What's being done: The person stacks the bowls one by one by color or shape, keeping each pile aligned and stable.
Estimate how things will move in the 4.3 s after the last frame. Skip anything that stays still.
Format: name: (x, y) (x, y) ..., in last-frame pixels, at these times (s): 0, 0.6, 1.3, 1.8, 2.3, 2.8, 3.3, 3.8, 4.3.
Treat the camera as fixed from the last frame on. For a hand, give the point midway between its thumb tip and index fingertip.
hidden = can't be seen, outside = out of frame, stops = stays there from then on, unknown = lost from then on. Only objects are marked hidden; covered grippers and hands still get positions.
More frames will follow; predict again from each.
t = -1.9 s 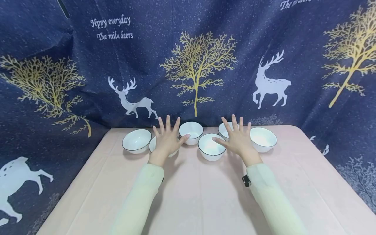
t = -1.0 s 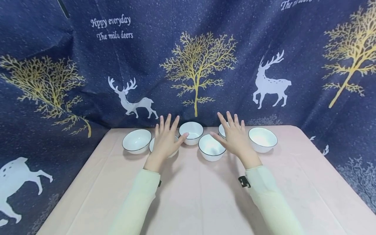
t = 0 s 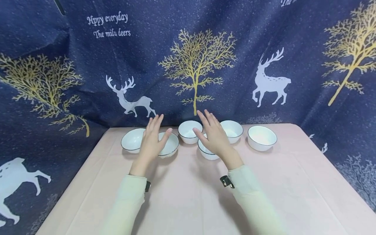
left hand: (166, 122) (153, 122) (143, 126) (143, 130) (145, 130) unknown
right hand: (196, 120) (181, 126) (175, 133) (174, 137) (176, 139) (176, 141) (176, 142) (178, 144) (179, 144)

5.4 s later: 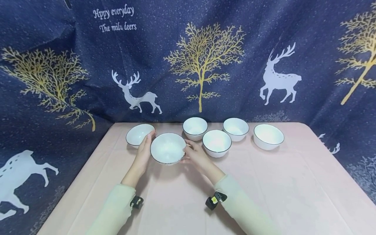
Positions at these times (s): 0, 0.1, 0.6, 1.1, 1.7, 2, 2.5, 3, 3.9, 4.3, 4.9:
shallow white bowl with dark rim: (169, 149) (168, 149) (171, 153) (171, 160) (172, 163) stops
left hand: (150, 133) (149, 133) (148, 139) (149, 145) (150, 148) (150, 147) (151, 146) (143, 140) (113, 124) (116, 129) (125, 132)
right hand: (183, 145) (184, 146) (185, 149) (187, 155) (187, 158) stops

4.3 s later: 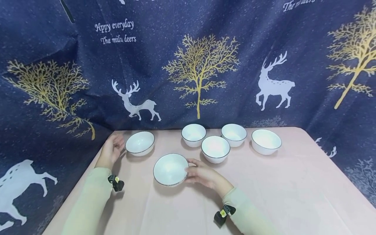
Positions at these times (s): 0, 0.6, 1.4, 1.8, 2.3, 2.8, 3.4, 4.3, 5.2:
shallow white bowl with dark rim: (140, 144) (140, 144) (141, 143) (141, 143) (141, 144) (141, 143) (144, 143) (159, 150) (168, 162)
left hand: (116, 136) (124, 139) (126, 145) (125, 145) (126, 146) (127, 146) (131, 144) (145, 152) (151, 158)

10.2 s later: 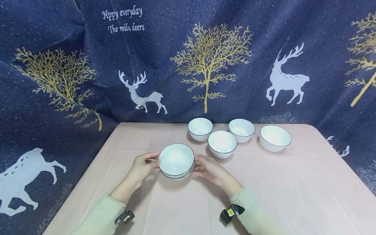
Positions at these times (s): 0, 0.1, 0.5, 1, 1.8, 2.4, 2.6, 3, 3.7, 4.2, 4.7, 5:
left hand: (159, 158) (159, 158) (159, 158) (157, 155) (165, 149) (191, 146) (202, 144) (211, 142) (207, 141) (206, 145) stops
right hand: (194, 157) (193, 157) (193, 157) (194, 159) (209, 157) (232, 144) (238, 141) (246, 139) (240, 140) (236, 142) stops

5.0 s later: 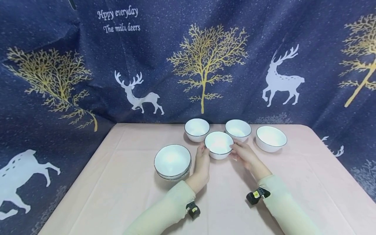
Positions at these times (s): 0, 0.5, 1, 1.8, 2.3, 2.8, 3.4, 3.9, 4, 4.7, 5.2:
deep white bowl with dark rim: (219, 145) (219, 146) (221, 148) (222, 156) (223, 161) (221, 165) (218, 168) stops
left hand: (205, 146) (204, 145) (203, 147) (201, 151) (201, 156) (201, 159) (200, 161) (200, 163) (200, 162) (200, 166) (201, 168)
right hand: (231, 143) (232, 143) (234, 145) (235, 151) (237, 156) (235, 160) (232, 163) stops

